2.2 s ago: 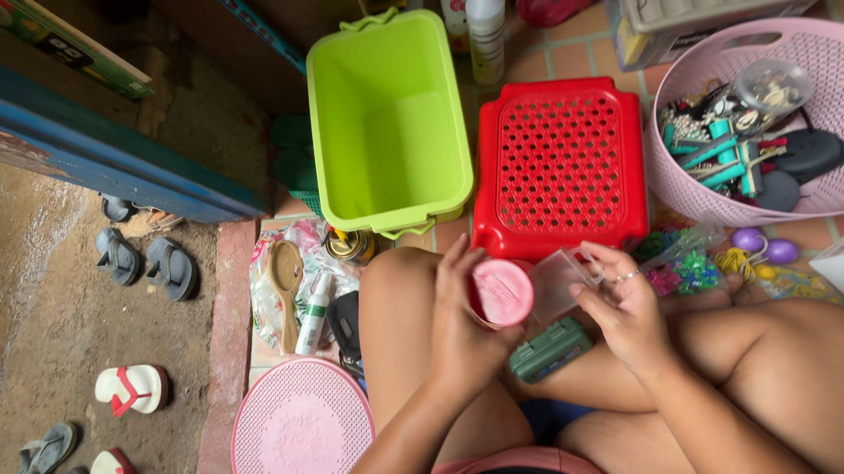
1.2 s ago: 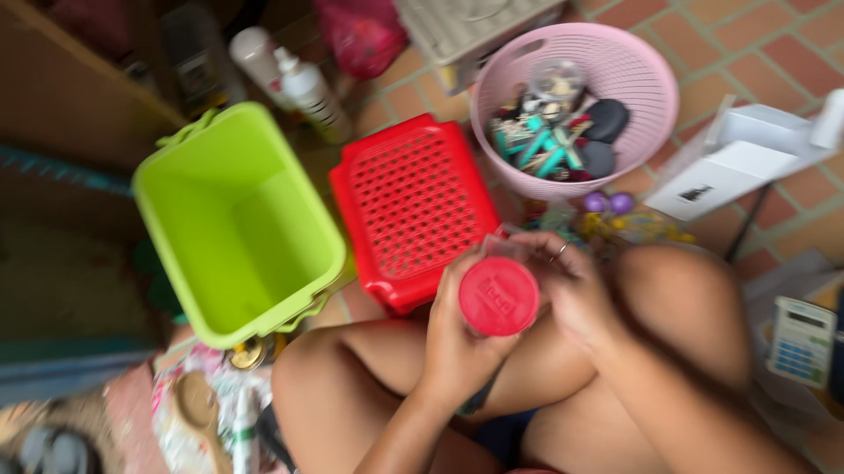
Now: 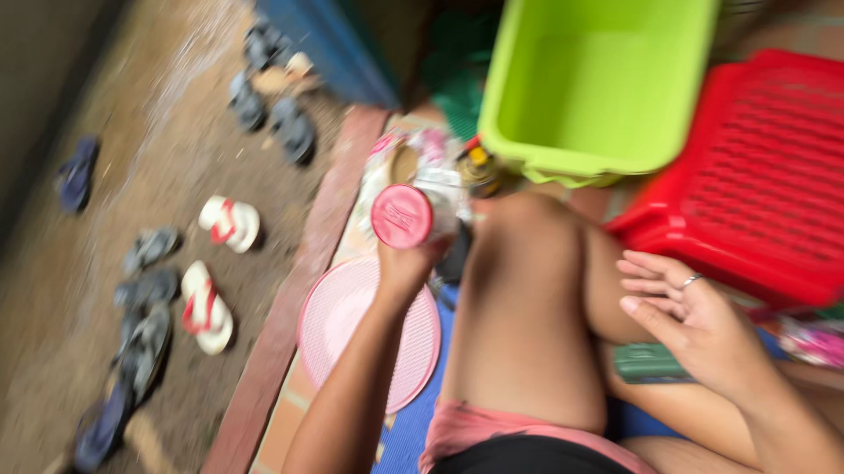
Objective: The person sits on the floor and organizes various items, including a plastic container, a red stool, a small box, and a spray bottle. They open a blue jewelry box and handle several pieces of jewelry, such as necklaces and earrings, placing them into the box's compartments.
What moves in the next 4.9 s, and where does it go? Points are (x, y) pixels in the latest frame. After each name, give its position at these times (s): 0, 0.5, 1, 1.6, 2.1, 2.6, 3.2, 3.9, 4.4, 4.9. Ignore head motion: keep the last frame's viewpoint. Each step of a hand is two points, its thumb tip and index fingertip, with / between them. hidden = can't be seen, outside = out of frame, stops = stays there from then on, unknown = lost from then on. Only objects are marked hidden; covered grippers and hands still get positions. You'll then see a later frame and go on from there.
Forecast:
small jar with pink-red lid: (402, 217) (339, 317) (330, 308) stops
small clear plastic box: (442, 211) (352, 302) (359, 299) stops
small white spray bottle with green label: (389, 226) (389, 226) (389, 226) (378, 205) (750, 195) outside outside (799, 280) (824, 256) (452, 121)
left hand: (453, 241)/(438, 216) (370, 321)/(341, 308) (292, 314)/(278, 290) (375, 225)/(361, 216) (712, 227)/(725, 162) outside outside outside/(843, 282) (796, 302)/(766, 261) (469, 145)/(442, 123)
right hand: (629, 305)/(627, 260) (531, 292)/(523, 261) (535, 286)/(528, 263) (624, 316)/(617, 288) outside outside outside outside outside (834, 236)/(827, 219)

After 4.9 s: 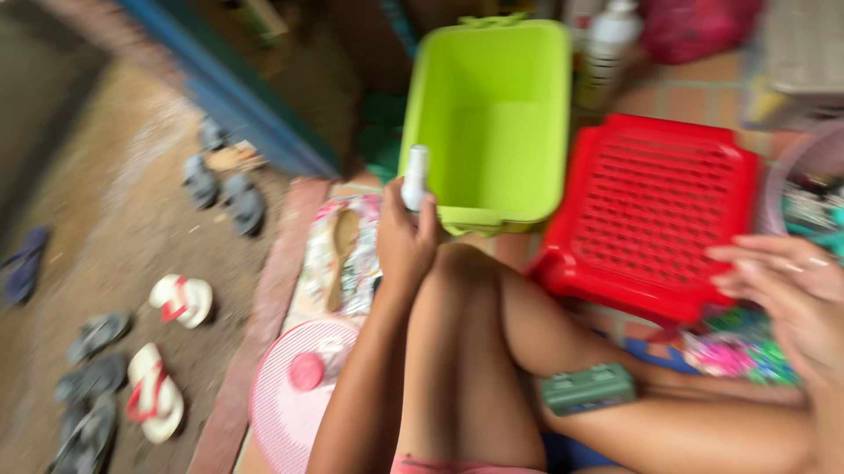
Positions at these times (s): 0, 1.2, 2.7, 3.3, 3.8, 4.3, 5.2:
small white spray bottle with green label: (415, 180) hidden (376, 278) stops
black zip pouch with strap: hidden (380, 276) (700, 235) (687, 238) (738, 236) (792, 246) (792, 246)
small dark green plastic case: (588, 388) (588, 388) (629, 386) (554, 336) (579, 399) stops
left hand: (429, 201)/(405, 183) (376, 268)/(371, 277) (615, 410)/(610, 366) (563, 343)/(569, 280) (673, 353)/(685, 315) outside outside
right hand: (751, 265)/(744, 251) (716, 274)/(709, 258) (679, 291)/(692, 279) (653, 304)/(689, 249) (688, 317)/(709, 253) outside outside

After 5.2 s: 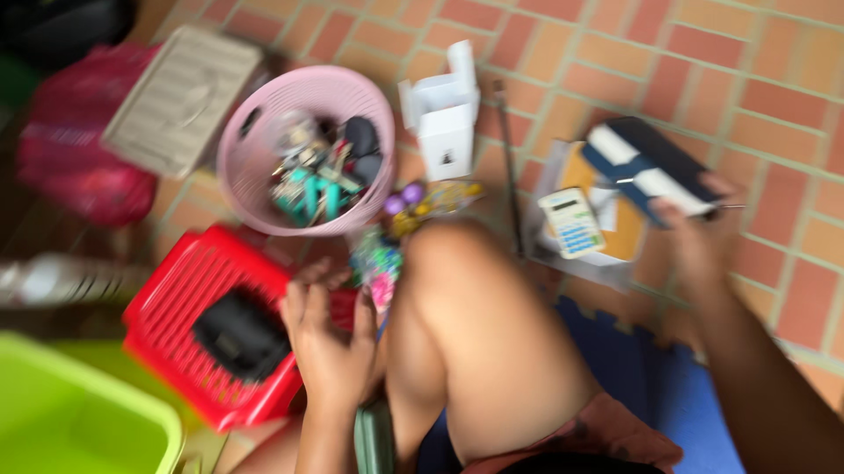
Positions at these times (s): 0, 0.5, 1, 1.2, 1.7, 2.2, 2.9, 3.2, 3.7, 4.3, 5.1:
black zip pouch with strap: (241, 334) (216, 389) outside outside outside outside outside stops
blue jewelry box with white interior: (651, 171) (380, 226) (252, 326) (252, 334) (228, 356) stops
left hand: (367, 298)/(346, 277) (250, 400)/(223, 404) outside outside outside outside outside (261, 412)/(177, 376) (274, 408)/(173, 409) stops
right hand: (659, 205)/(709, 183) (427, 264)/(404, 196) (300, 340)/(245, 306) (310, 310)/(262, 298) (304, 473)/(268, 471) outside (272, 384)/(230, 370) (298, 357)/(246, 321) (291, 322)/(288, 302) (278, 348)/(301, 362) (271, 349)/(301, 359)

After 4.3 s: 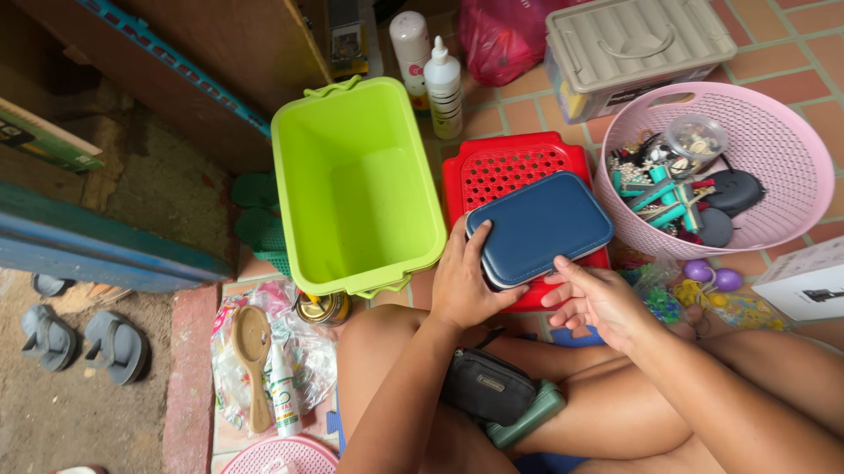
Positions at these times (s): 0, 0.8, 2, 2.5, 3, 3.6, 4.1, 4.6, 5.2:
left hand: (524, 290)/(486, 221) (522, 287)/(485, 223) (521, 299)/(470, 223) (522, 302)/(460, 218) (523, 297)/(466, 216) (522, 317)/(473, 224) (524, 320)/(482, 225) (488, 222)/(454, 175) (482, 203)/(475, 177)
right hand: (564, 260)/(549, 284) (560, 255)/(554, 282) (574, 262)/(576, 285) (545, 259)/(535, 222) (576, 279)/(533, 242) (543, 140)/(555, 141) (578, 134)/(575, 121) (584, 187)/(579, 165) (578, 181)/(581, 167)

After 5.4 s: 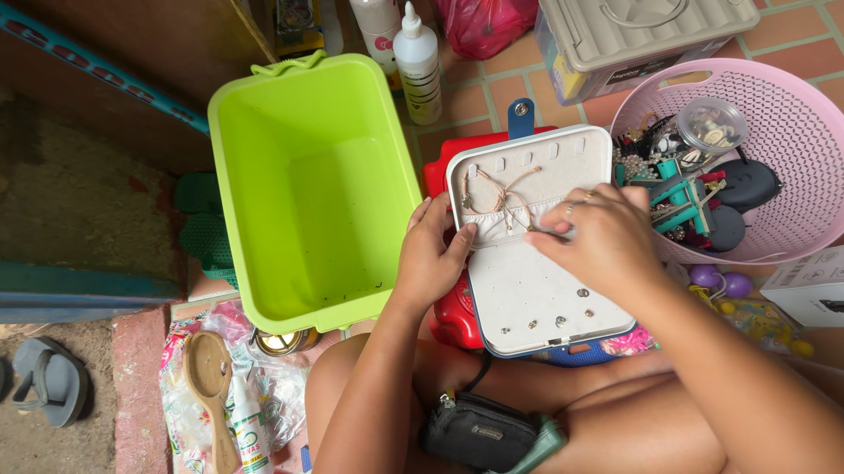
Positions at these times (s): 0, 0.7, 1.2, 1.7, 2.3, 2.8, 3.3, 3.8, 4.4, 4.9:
thin gold chain necklace: (538, 230) (547, 208) (562, 202) (565, 201) (546, 200) (501, 214) (505, 212) (529, 206) (540, 203) (502, 160)
right hand: (532, 241)/(548, 233) (559, 201)/(552, 210) (588, 189)/(577, 195) (589, 197)/(587, 191) (567, 206)/(548, 201) (492, 225)/(507, 213) (505, 216)/(511, 213) (544, 195)/(540, 201) (575, 193)/(581, 192) (568, 116)/(563, 121)

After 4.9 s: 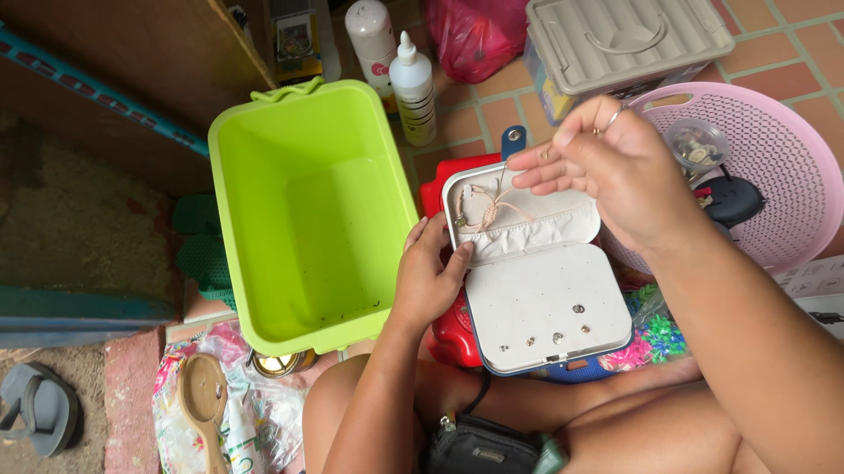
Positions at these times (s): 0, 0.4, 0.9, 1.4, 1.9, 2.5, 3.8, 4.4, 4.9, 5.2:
thin gold chain necklace: (504, 178) (580, 144) (621, 247) (607, 296) (599, 353) (616, 365) (623, 372) (595, 365) (593, 362) (598, 359)
left hand: (470, 241)/(460, 216) (473, 242)/(460, 215) (604, 311)/(596, 267) (563, 330)/(575, 316) (589, 363)/(619, 345) (624, 394)/(616, 330) (618, 394)/(565, 322) (587, 382)/(551, 328) (586, 384)/(551, 331) (581, 378)/(551, 328)
right hand: (567, 135)/(563, 140) (662, 103)/(646, 102) (761, 202)/(743, 217) (719, 233)/(708, 237) (685, 335)/(684, 318) (632, 382)/(632, 373) (645, 352)/(640, 370) (621, 386)/(606, 355) (627, 351)/(615, 351) (635, 346)/(614, 336)

